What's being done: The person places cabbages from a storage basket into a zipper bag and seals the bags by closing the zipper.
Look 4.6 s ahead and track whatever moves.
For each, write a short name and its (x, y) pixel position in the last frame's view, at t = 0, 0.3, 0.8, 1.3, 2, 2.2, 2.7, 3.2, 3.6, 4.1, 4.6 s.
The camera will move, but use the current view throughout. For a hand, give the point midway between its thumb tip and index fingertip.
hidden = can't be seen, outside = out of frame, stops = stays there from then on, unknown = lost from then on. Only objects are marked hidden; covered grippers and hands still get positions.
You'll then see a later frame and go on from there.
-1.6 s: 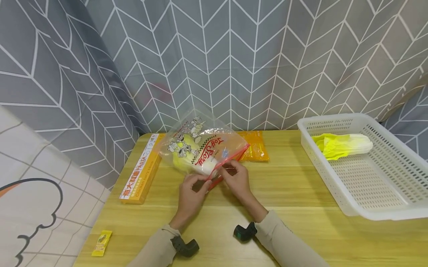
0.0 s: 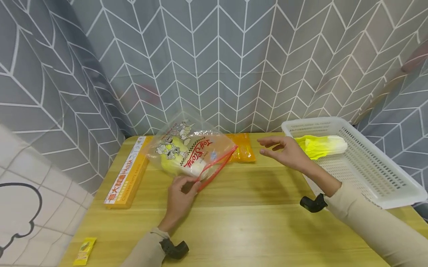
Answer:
right hand: (259, 147) (276, 139) (304, 134) (321, 136) (327, 143) (327, 144) (326, 143) (327, 146) (324, 146) stops

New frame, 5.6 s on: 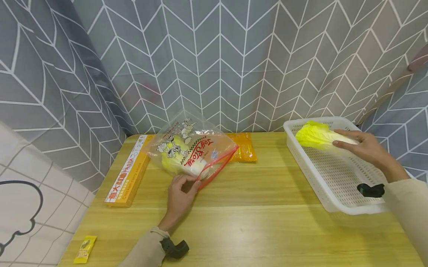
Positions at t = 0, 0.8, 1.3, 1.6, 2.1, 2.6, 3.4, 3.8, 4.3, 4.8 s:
yellow and white napa cabbage: (325, 138) (328, 124) (306, 117) (290, 116) (270, 117) (250, 125) (242, 141) (238, 152) (237, 175) (237, 166)
right hand: (335, 136) (340, 123) (319, 118) (302, 117) (283, 117) (262, 124) (255, 143) (253, 153) (249, 169) (243, 164)

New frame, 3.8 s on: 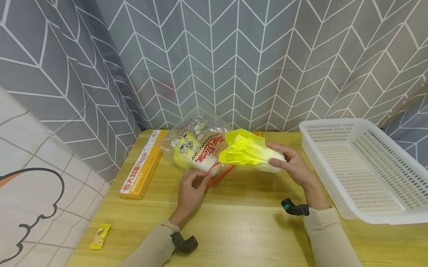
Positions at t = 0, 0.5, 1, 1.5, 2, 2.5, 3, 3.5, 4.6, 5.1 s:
yellow and white napa cabbage: (250, 151) (249, 175) (249, 166) (244, 150) (235, 154) (235, 149) (232, 152) (232, 148) (227, 150) (227, 150)
right hand: (266, 153) (261, 169) (255, 163) (252, 153) (242, 159) (241, 157) (237, 161) (235, 156) (233, 159) (231, 160)

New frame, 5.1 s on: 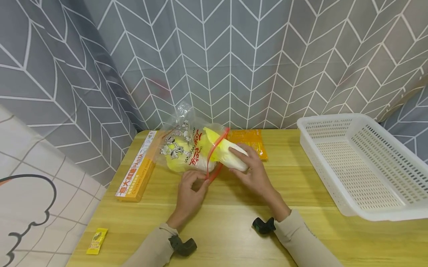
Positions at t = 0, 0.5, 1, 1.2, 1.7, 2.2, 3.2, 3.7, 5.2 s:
clear Toy Story zipper bag with red zip: (189, 142) (186, 139) (191, 141) (193, 141) (192, 142) (194, 142) (197, 138) (200, 140) (201, 141)
yellow and white napa cabbage: (223, 149) (222, 145) (218, 149) (221, 151) (217, 146) (217, 141) (216, 139) (216, 142) (215, 136)
yellow and white napa cabbage: (187, 156) (186, 153) (189, 152) (190, 152) (189, 153) (190, 153) (194, 150) stops
right hand: (228, 160) (227, 157) (224, 160) (227, 156) (222, 155) (223, 147) (219, 151) (220, 154) (227, 150)

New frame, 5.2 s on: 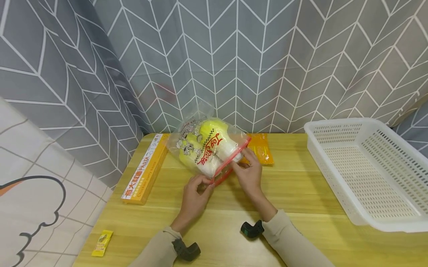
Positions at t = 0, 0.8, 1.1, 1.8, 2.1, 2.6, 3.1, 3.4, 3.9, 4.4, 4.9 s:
yellow and white napa cabbage: (199, 156) (197, 156) (196, 156) (196, 156) (195, 157) (196, 157) (196, 157) (196, 157) (196, 158) (197, 159) (201, 165)
left hand: (213, 186) (212, 186) (212, 186) (213, 186) (212, 186) (213, 186) (213, 186) (213, 186) (213, 186) (215, 185) (225, 188)
right hand: (232, 153) (230, 148) (230, 148) (227, 146) (225, 150) (227, 151) (234, 155) (239, 158) (245, 162) (250, 163) (254, 164)

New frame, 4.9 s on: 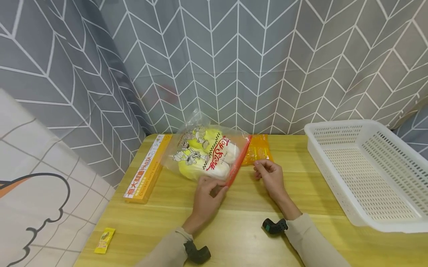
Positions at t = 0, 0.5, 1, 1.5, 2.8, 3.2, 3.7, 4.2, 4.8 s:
clear Toy Story zipper bag with red zip: (207, 152) (213, 159) (217, 164) (216, 163) (217, 165) (218, 164) (221, 166) (224, 169) (224, 169)
yellow and white napa cabbage: (219, 144) (224, 150) (230, 154) stops
yellow and white napa cabbage: (202, 165) (211, 175) (220, 179) (220, 179) (221, 179) (222, 178) (227, 181) (232, 184) (232, 182)
left hand: (226, 187) (243, 193) (255, 194) (255, 194) (222, 165) (221, 165) (220, 163) (223, 167) (221, 167)
right hand: (254, 164) (261, 163) (263, 159) (262, 160) (257, 180) (258, 178) (260, 172) (265, 169) (266, 185)

